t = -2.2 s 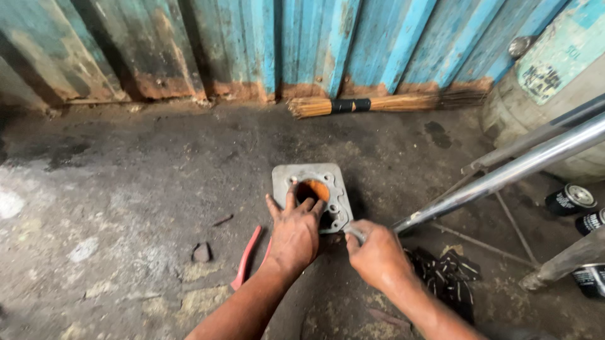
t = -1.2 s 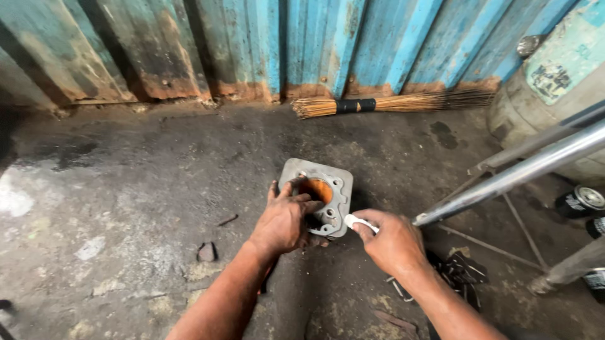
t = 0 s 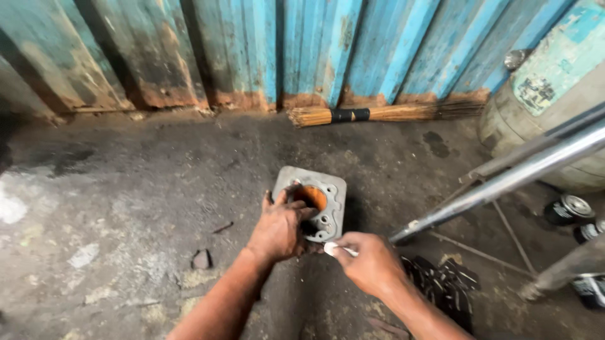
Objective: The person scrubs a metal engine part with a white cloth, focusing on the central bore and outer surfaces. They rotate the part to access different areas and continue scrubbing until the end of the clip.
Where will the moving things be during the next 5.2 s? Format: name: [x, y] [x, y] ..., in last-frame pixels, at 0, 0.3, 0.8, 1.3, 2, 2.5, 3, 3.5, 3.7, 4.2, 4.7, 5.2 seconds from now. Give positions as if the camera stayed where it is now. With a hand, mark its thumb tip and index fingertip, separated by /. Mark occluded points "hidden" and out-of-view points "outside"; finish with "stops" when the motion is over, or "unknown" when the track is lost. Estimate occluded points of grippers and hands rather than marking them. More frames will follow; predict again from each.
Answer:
flat metal blade wrapped in white cloth: [339, 249] [361, 238] [341, 239] [343, 225] [343, 235] [342, 235] [344, 221] [350, 227] [352, 224] [351, 223] [350, 229] [351, 234]
left hand: [320, 251]/[316, 210] [306, 259]/[315, 216] [324, 260]/[318, 212] [320, 259]/[319, 212] [319, 261]/[315, 213] [319, 255]/[317, 208] [333, 252]/[316, 215] [327, 257]/[318, 212] [324, 260]/[319, 215] stops
right hand: [337, 249]/[339, 244] [360, 239]/[360, 231] [337, 237]/[340, 233] [336, 225]/[339, 220] [336, 237]/[340, 234] [332, 234]/[338, 230] [339, 220]/[345, 213] [339, 233]/[340, 225] [343, 230]/[345, 222] [340, 227]/[342, 222] [340, 235]/[341, 229] [347, 235]/[350, 227]

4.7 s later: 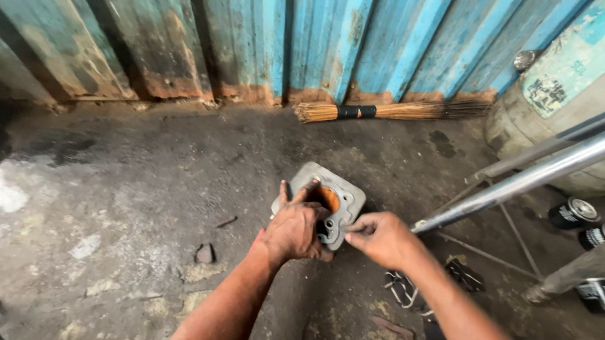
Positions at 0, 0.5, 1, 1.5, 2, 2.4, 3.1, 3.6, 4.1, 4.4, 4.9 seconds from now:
flat metal blade wrapped in white cloth: [359, 229] [361, 235] [360, 236] [360, 232] [358, 229] [358, 235] [354, 227] [382, 212] [365, 218] [378, 211] [368, 212]
right hand: [349, 236]/[350, 230] [356, 236]/[359, 228] [354, 239]/[354, 231] [353, 232]/[354, 223] [352, 239]/[357, 231] [351, 239]/[356, 236] [358, 235]/[354, 225] [375, 216]/[378, 204] [362, 222]/[362, 212] [377, 214]/[379, 197] [369, 221]/[368, 213]

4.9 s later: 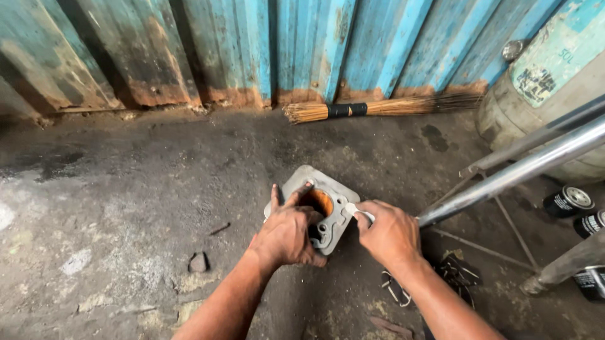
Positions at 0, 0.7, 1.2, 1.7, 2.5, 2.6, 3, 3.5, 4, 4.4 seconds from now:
flat metal blade wrapped in white cloth: [359, 212] [368, 220] [355, 228] [359, 227] [353, 225] [348, 235] [353, 225] [352, 224] [346, 242] [346, 244]
left hand: [322, 264]/[318, 218] [325, 267]/[324, 215] [327, 264]/[322, 214] [328, 264]/[322, 215] [329, 263]/[319, 216] [328, 264]/[321, 215] [330, 263]/[320, 216] [329, 263]/[321, 215] [329, 264]/[323, 216] [341, 259]/[322, 213]
right hand: [360, 221]/[359, 212] [368, 221]/[367, 208] [347, 236]/[352, 232] [351, 231]/[353, 231] [352, 233]/[362, 244] [351, 233]/[360, 240] [354, 232]/[362, 242] [353, 229]/[364, 244] [346, 236]/[357, 256] [348, 242]/[358, 264]

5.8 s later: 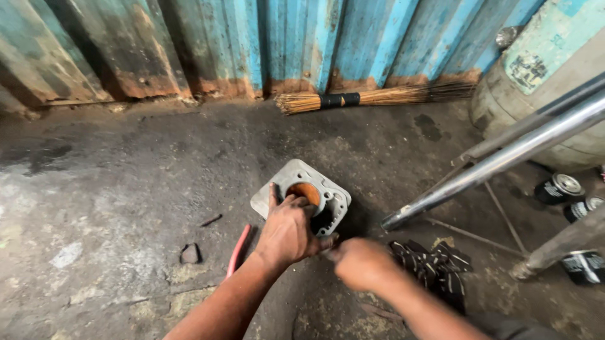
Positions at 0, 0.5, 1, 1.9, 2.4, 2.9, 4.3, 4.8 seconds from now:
grey metal engine cylinder block: [302, 200] [314, 205] [301, 204] [304, 223] [300, 217] [329, 238] [334, 233] [336, 229]
flat metal blade wrapped in white cloth: [331, 253] [352, 229] [369, 210] [330, 219] [367, 238] [379, 248] hidden hidden
left hand: [333, 243]/[316, 214] [308, 251]/[311, 215] [308, 245]/[302, 211] [297, 253]/[299, 224] [333, 224]/[292, 203] [317, 226]/[318, 225] [312, 229]/[310, 232] [315, 226]/[311, 228]
right hand: [347, 252]/[347, 255] [358, 232]/[357, 234] [375, 213]/[376, 224] [333, 222]/[336, 220] [370, 274]/[372, 245] [378, 232]/[368, 224] [349, 217]/[348, 216] [356, 218]/[354, 221]

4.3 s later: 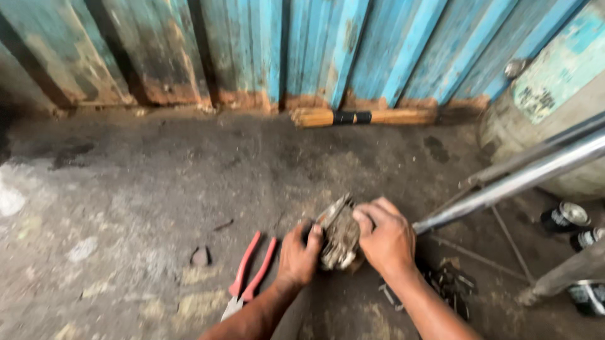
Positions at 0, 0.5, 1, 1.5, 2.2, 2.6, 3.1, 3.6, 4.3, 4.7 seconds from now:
flat metal blade wrapped in white cloth: hidden hidden hidden hidden [386, 199] [384, 197] [387, 191] [387, 195] [386, 191] [370, 209]
left hand: [318, 229]/[315, 232] [322, 227]/[316, 228] [322, 223]/[318, 228] [324, 219]/[320, 213] [322, 220]/[316, 218] [320, 226]/[319, 227] [321, 221]/[318, 225] [318, 223]/[315, 221] [320, 218]/[317, 219] [321, 219]/[319, 217]
right hand: [355, 219]/[355, 218] [362, 221]/[360, 224] [352, 215]/[350, 217] [348, 213]/[347, 209] [343, 207]/[344, 205] [342, 203]/[343, 202] [347, 200]/[346, 200] [344, 206]/[342, 205] [345, 200]/[342, 198] [346, 205]/[342, 204]

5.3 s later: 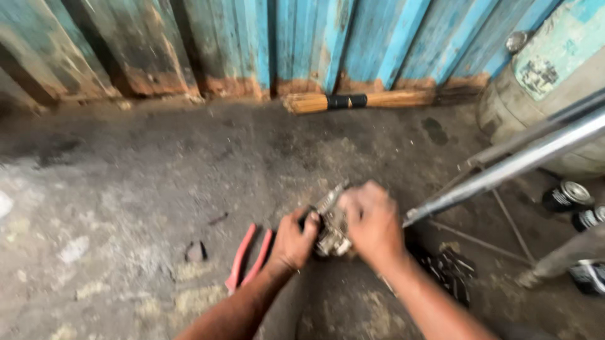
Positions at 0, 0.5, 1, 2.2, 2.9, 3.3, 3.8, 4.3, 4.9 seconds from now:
right hand: [346, 211]/[343, 213] [342, 207]/[341, 204] [344, 205]/[342, 206] [348, 193]/[344, 196] [346, 197]/[345, 198] [344, 189]/[345, 188] [342, 197]/[344, 196] [341, 198]/[345, 199] [338, 195]/[342, 202]

